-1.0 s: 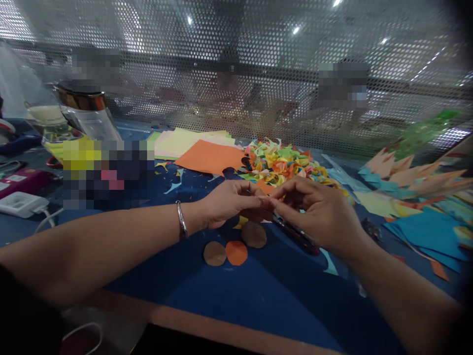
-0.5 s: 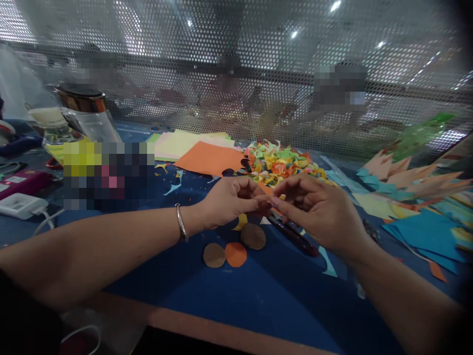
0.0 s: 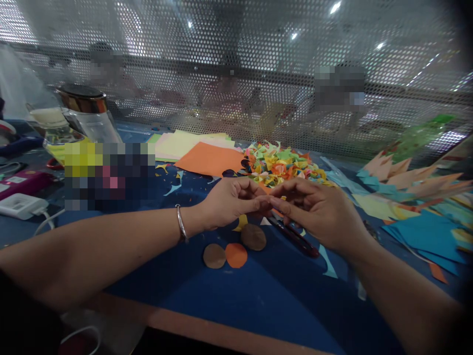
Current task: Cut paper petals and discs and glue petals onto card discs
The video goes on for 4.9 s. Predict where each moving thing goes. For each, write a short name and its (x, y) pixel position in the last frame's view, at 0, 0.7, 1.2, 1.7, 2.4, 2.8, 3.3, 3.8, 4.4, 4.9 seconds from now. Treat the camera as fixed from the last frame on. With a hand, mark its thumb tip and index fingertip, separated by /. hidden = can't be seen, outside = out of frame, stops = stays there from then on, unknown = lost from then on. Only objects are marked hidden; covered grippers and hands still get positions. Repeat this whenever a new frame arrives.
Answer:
pale peach paper petal: (268, 200) (267, 202) (270, 200) (265, 202) (264, 212) (259, 223) (257, 226) (256, 230) stops
orange paper disc: (236, 255) (236, 255) (236, 255) (236, 255) (236, 255) (239, 254) (248, 241) (255, 202) (260, 200) (263, 204)
left hand: (283, 205)/(264, 202) (283, 210)/(265, 209) (281, 202)/(271, 209) (274, 213)/(267, 213) (241, 266)/(237, 250) (243, 267)/(237, 244) (247, 256)/(252, 245) (277, 222)/(259, 207) (284, 212)/(267, 210) (271, 213)/(270, 214)
right hand: (269, 200)/(271, 199) (270, 201)/(273, 206) (269, 200)/(278, 204) (266, 201)/(275, 208) (265, 211)/(275, 218) (260, 221)/(270, 227) (263, 224)/(267, 231) (270, 210)/(262, 205) (273, 207)/(273, 214) (272, 207)/(274, 213)

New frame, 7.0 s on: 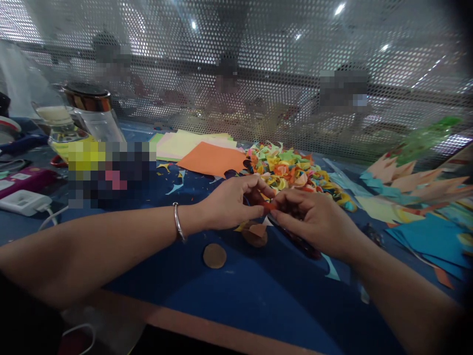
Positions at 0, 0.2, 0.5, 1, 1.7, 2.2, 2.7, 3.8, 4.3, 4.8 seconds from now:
orange paper disc: (268, 207) (267, 209) (263, 198) (260, 202) (262, 204) (262, 198) (265, 199) (264, 199) (262, 199) (267, 201)
left hand: (270, 213)/(271, 201) (269, 217)/(269, 205) (266, 198)/(260, 196) (267, 201)/(263, 195) (268, 197)/(262, 199) (270, 199)/(264, 200) (283, 211)/(267, 204) (274, 208)/(266, 205) (271, 214)/(266, 204) (284, 215)/(270, 213)
right hand: (269, 213)/(276, 220) (270, 213)/(277, 220) (277, 205)/(278, 209) (272, 211)/(268, 210) (274, 208)/(272, 211) (273, 207)/(270, 209) (275, 202)/(273, 203) (274, 204)/(273, 204) (275, 205)/(275, 211) (276, 205)/(277, 210)

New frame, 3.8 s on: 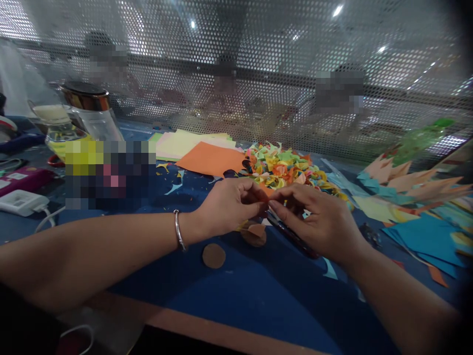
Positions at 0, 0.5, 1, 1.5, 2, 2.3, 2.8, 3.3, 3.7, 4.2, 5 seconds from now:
pale peach paper petal: (256, 231) (256, 231) (256, 231) (256, 231) (256, 231) (258, 232) (269, 199) (270, 198) (266, 196) stops
orange paper disc: (263, 199) (261, 199) (266, 201) (267, 206) (272, 204) (280, 206) (270, 202) (268, 202) (265, 200) stops
left hand: (273, 208)/(265, 205) (270, 214)/(265, 204) (283, 215)/(269, 212) (279, 214)/(266, 218) (280, 210)/(265, 219) (257, 241)/(258, 231) (264, 209)/(261, 211) (278, 203)/(264, 194) (271, 200)/(260, 192) (270, 197)/(257, 193) (274, 194)/(259, 192)
right hand: (273, 204)/(272, 204) (274, 205)/(273, 211) (275, 205)/(276, 210) (274, 205)/(275, 212) (275, 205)/(280, 213) (278, 202)/(284, 208) (279, 204)/(281, 209) (277, 206)/(282, 213) (273, 208)/(274, 210) (272, 207)/(269, 207) (274, 202)/(264, 196)

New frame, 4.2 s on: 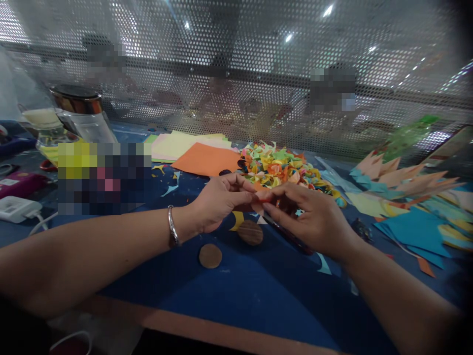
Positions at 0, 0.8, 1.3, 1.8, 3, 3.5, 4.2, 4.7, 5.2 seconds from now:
left hand: (264, 196)/(251, 192) (267, 193)/(253, 192) (265, 193)/(254, 191) (262, 192)/(255, 190) (275, 199)/(266, 187) (269, 200)/(263, 191) (262, 198)/(255, 197) (258, 197)/(259, 192) (262, 197)/(265, 180)
right hand: (266, 206)/(263, 206) (267, 201)/(258, 196) (270, 199)/(256, 194) (269, 200)/(259, 197) (274, 195)/(268, 200) (274, 195)/(269, 199) (269, 200)/(263, 201) (266, 197)/(267, 196) (265, 200)/(268, 201)

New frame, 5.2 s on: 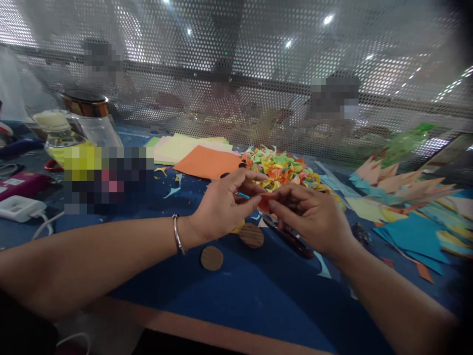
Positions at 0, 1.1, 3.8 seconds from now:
dark blue glue gun: (361, 235) (361, 235) (354, 257)
left hand: (264, 201)/(267, 184) (273, 202)/(258, 204) (260, 210)/(261, 214)
right hand: (267, 204)/(269, 205) (268, 202)/(268, 204) (345, 278)/(326, 264)

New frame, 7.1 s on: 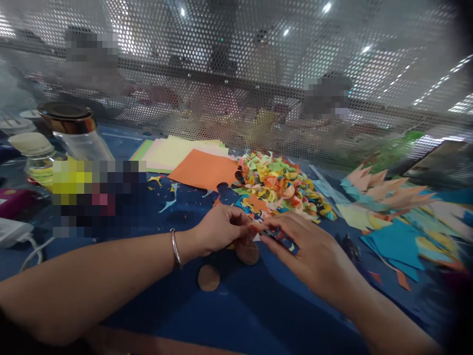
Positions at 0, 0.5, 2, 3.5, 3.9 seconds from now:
pale peach paper petal: (258, 226) (258, 224) (269, 253) (272, 256) (269, 235)
left hand: (274, 237)/(252, 235) (261, 229)/(258, 227) (237, 224)/(234, 220) (240, 220)/(246, 209) (273, 240)/(266, 239)
right hand: (266, 235)/(262, 229) (267, 227)/(263, 231) (269, 251)/(288, 265) (273, 246)/(282, 255) (277, 243)/(279, 249)

